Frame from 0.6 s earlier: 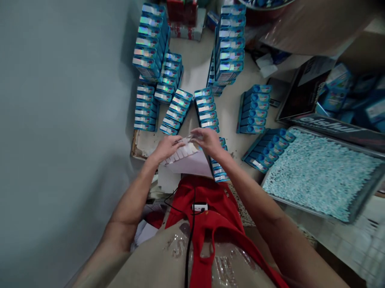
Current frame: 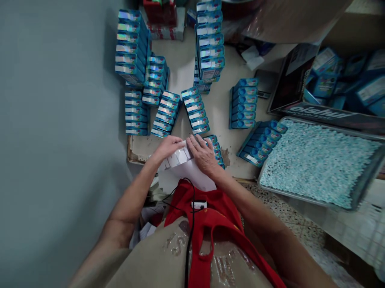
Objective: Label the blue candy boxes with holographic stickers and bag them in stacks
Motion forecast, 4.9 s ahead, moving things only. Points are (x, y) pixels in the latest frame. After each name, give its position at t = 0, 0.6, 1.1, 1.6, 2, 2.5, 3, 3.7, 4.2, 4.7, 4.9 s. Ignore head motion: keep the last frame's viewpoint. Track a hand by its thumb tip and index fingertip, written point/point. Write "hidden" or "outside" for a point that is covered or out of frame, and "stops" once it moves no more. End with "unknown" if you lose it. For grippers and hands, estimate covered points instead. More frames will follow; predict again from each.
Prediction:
white-backed partly used sticker sheet: (189, 166) (190, 164) (185, 152) (168, 120) stops
small holographic sticker: hidden (196, 143) (207, 143) (271, 132) (265, 149) (258, 146) (261, 148) (268, 150) (264, 139) (260, 143) (260, 143)
left hand: (185, 144)/(181, 150) (191, 142)/(188, 149) (192, 129)/(190, 131) (259, 129)/(249, 129) (258, 143)/(250, 147) (253, 142)/(248, 144) (247, 141)/(241, 142) (262, 148)/(251, 151) (253, 135)/(249, 138) (245, 140)/(246, 138) (202, 115)/(202, 117)
right hand: (194, 149)/(185, 140) (199, 149)/(193, 143) (209, 147)/(208, 149) (271, 133)/(267, 138) (269, 148)/(263, 154) (261, 148)/(254, 152) (273, 149)/(272, 157) (275, 149)/(281, 153) (269, 140)/(274, 143) (269, 146)/(274, 147) (268, 133)/(279, 130)

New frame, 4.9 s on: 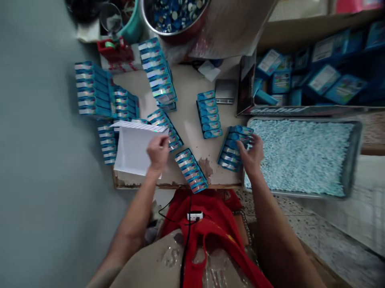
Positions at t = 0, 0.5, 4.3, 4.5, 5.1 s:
white-backed partly used sticker sheet: (138, 148) (147, 149) hidden hidden hidden
full holographic sticker sheet: hidden hidden (225, 11) (225, 18) (217, 136)
stack of blue candy boxes: (235, 147) (231, 158) (227, 174) stops
small holographic sticker: (226, 166) (226, 174) hidden hidden hidden
small holographic sticker: (231, 152) (229, 162) hidden hidden hidden
left hand: (169, 139)/(170, 140) (129, 118)/(131, 123) (173, 154)/(170, 152) (172, 114)/(184, 116) (201, 127)/(191, 130)
right hand: (238, 141)/(250, 136) (226, 144)/(235, 135) (234, 39)/(240, 43) (244, 58)/(241, 66) (220, 192)/(222, 181)

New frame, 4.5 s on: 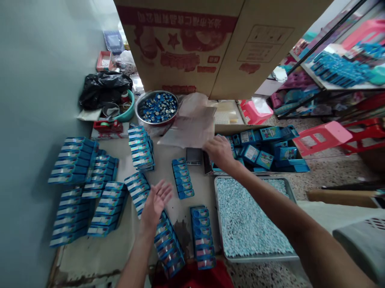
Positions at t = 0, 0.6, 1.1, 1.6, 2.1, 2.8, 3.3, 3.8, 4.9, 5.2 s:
full holographic sticker sheet: (189, 130) (192, 200) (183, 212) (175, 240) (174, 244) (182, 241) (185, 245) (181, 246) stops
left hand: (153, 185)/(164, 184) (179, 194)/(171, 196) (160, 216)/(152, 217) (168, 210)/(167, 210) (173, 231)/(174, 229) (195, 232)/(196, 231) (181, 223)/(179, 225) (166, 226)/(166, 216) (155, 224)/(154, 221) (154, 221)/(152, 222)
right hand: (203, 149)/(203, 151) (201, 279)/(202, 259) (203, 181)/(207, 171) (171, 218)/(174, 207) (178, 252)/(183, 237) (206, 231)/(204, 231) (196, 220)/(194, 221) (178, 218)/(180, 221) (167, 221)/(167, 224) (165, 220)/(166, 223)

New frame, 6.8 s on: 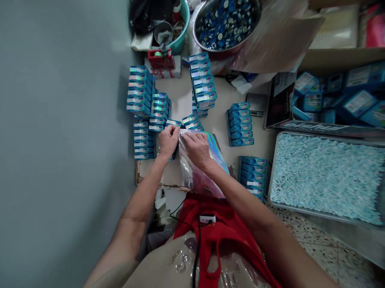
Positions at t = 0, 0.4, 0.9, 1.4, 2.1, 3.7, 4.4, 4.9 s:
full holographic sticker sheet: (203, 162) (190, 138) (201, 139) (201, 139) (201, 139) (201, 139) (195, 148) (194, 148)
small holographic sticker: hidden (198, 155) (257, 184) (254, 171) (257, 173) (254, 171) stops
left hand: (180, 128)/(179, 135) (173, 113)/(164, 110) (255, 180)/(244, 178) (249, 169)/(248, 171) (243, 167)/(242, 160) (239, 161)/(242, 157) (172, 117)/(175, 118) (170, 122)/(172, 125)
right hand: (184, 141)/(181, 137) (203, 156)/(203, 159) (268, 188)/(265, 191) (264, 171)/(261, 173) (269, 168)/(273, 175) (269, 167)/(275, 170) (191, 127)/(186, 122) (178, 133)/(173, 127)

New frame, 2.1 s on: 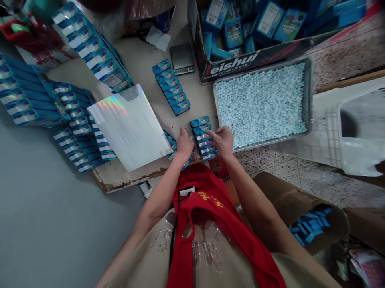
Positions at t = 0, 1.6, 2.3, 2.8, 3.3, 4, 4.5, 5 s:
full holographic sticker sheet: (130, 126) (130, 126) (134, 140) (131, 141) (130, 143) (132, 142) (122, 134) (122, 134)
small holographic sticker: hidden hidden hidden hidden (97, 122) (107, 137) (173, 127) (195, 125)
left hand: (190, 137)/(188, 130) (182, 134)/(184, 129) (87, 118)/(93, 117) (87, 125)/(94, 126) (81, 123)/(88, 123) (77, 126)/(78, 121) (163, 124)/(165, 123) (190, 124)/(188, 124)
right hand: (207, 129)/(215, 133) (208, 128)/(216, 128) (108, 122)/(101, 117) (103, 133)/(93, 129) (101, 133)/(102, 134) (101, 142)/(110, 143) (168, 126)/(179, 127) (200, 120)/(203, 125)

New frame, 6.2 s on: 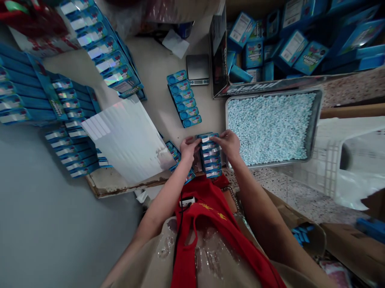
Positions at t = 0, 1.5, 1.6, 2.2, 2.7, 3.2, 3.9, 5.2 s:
full holographic sticker sheet: (128, 138) (128, 138) (128, 138) (133, 152) (130, 161) (131, 162) (122, 155) (114, 155)
small holographic sticker: hidden hidden hidden hidden hidden hidden (121, 147) (159, 130)
left hand: (201, 138)/(194, 138) (185, 127)/(185, 131) (185, 130)/(183, 131) (98, 122)/(104, 122) (94, 127)/(101, 127) (95, 132)/(103, 135) (95, 124)/(98, 120) (154, 131)/(150, 133)
right hand: (212, 134)/(220, 139) (190, 119)/(203, 119) (192, 121)/(202, 120) (132, 134)/(126, 130) (107, 137)/(97, 127) (108, 140)/(100, 130) (123, 144)/(133, 145) (165, 132)/(167, 128)

